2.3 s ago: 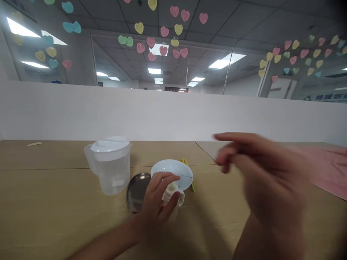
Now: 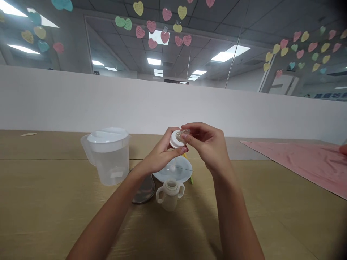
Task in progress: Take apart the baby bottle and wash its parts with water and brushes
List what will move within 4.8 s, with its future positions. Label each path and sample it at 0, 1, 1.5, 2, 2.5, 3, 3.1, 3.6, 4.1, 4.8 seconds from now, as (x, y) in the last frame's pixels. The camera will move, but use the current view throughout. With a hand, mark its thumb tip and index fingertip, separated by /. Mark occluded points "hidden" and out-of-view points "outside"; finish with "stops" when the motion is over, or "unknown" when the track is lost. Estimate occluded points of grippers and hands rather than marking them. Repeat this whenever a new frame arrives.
white bottle collar ring: (178, 139) (182, 142) (180, 145) (180, 146) (179, 148) (175, 146) (176, 142) (179, 141) (181, 139) (168, 142)
clear silicone nipple: (183, 134) (186, 135) (184, 138) (184, 139) (183, 142) (181, 138) (180, 135) (188, 133) (191, 131) (184, 138)
clear vent straw with disc top: hidden (177, 156) (177, 166) (178, 177) (185, 178) stops
left hand: (189, 147)/(186, 133) (176, 161)/(182, 161) unknown
right hand: (183, 135)/(181, 129) (184, 137)/(181, 132) (182, 139)/(179, 134) (181, 140)/(178, 135) (180, 141)/(178, 137) (171, 136)/(174, 134) (169, 136)/(172, 139) (179, 130)/(184, 147) (178, 126)/(176, 140) (181, 138)/(178, 145)

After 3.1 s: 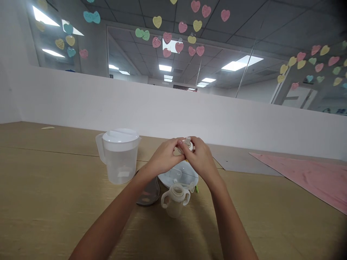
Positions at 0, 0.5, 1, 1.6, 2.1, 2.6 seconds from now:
white bottle collar ring: (182, 148) (186, 147) (188, 146) (179, 149) (178, 172) (178, 175)
clear silicone nipple: (187, 142) (197, 140) (200, 139) (193, 146) hidden hidden
left hand: (189, 153)/(191, 145) (195, 155)/(196, 142) (193, 152)/(198, 138) (182, 156)/(186, 145) (179, 177)/(179, 172) (176, 182)/(177, 182)
right hand: (181, 142)/(183, 145) (192, 137)/(196, 155) (192, 134)/(188, 147) (191, 145)/(187, 151) (185, 178)/(183, 176) unknown

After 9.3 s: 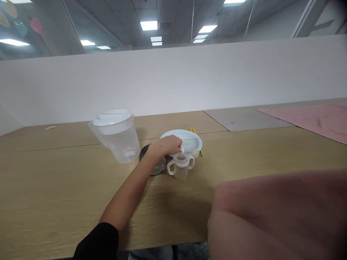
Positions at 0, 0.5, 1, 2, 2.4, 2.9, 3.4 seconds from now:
clear vent straw with disc top: (195, 152) (195, 152) (195, 152) (187, 147) stops
left hand: (180, 149)/(178, 151) (179, 150)/(178, 151) (176, 150)/(176, 149) (176, 153)/(176, 153) (180, 154)/(177, 154) (173, 147)/(171, 145) (164, 144)/(162, 141)

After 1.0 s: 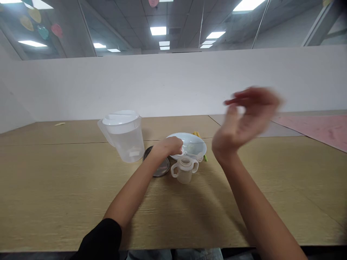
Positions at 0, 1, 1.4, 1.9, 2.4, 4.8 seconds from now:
translucent plastic pitcher: (125, 136) (125, 136) (125, 136) (125, 136) (125, 136) (132, 133)
clear vent straw with disc top: (200, 156) (191, 150) (191, 148) (190, 147) (191, 149) hidden
left hand: (180, 152)/(180, 152) (180, 155)/(180, 156) (184, 157)/(181, 157) (177, 149)/(175, 147) (168, 146)/(167, 142) (117, 115)/(107, 112)

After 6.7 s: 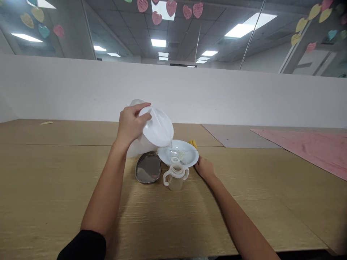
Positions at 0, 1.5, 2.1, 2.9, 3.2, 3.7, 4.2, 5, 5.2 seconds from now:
translucent plastic pitcher: (151, 131) (128, 138) (126, 139) stops
clear vent straw with disc top: hidden hidden hidden hidden hidden hidden (184, 148) (182, 124) (184, 123)
yellow sponge brush with green handle: (193, 144) (193, 144) (193, 144) (188, 142) (187, 141) (187, 142) (190, 142) (193, 132) (197, 130)
left hand: (147, 114)/(151, 106) (114, 118)/(113, 116) (142, 114)/(137, 109) (181, 152)/(182, 157) (180, 158)/(177, 163) (181, 161)/(176, 161) (181, 146)/(183, 148) (178, 127)/(180, 127) (179, 126)/(181, 125)
right hand: (196, 160)/(196, 162) (196, 161)/(196, 161) (195, 161)/(196, 162) (198, 158)/(197, 159) (198, 158)/(197, 158) (198, 158)/(197, 158) (203, 157)/(199, 159) (202, 153)/(200, 147) (203, 152)/(201, 146)

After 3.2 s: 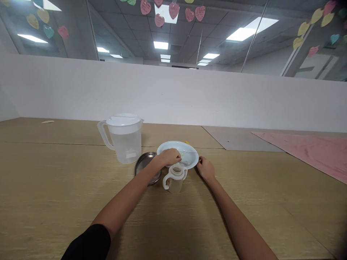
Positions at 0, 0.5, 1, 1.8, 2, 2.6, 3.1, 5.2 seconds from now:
clear vent straw with disc top: hidden hidden (184, 149) (183, 125) (184, 124) (184, 124) (185, 124) hidden
yellow sponge brush with green handle: (187, 143) (187, 144) (190, 144) (193, 134) (197, 131) (187, 140) (180, 148) (196, 136)
left hand: (180, 160)/(177, 164) (181, 163)/(176, 163) (181, 147)/(183, 150) (178, 128)/(180, 128) (179, 127)/(181, 126) (181, 127)/(182, 124) (184, 129)/(183, 127) unknown
right hand: (198, 161)/(197, 160) (198, 161)/(197, 160) (203, 160)/(199, 161) (202, 155)/(200, 149) (203, 154)/(201, 148) (200, 156)/(197, 153) (197, 158)/(194, 155) (205, 154)/(203, 152)

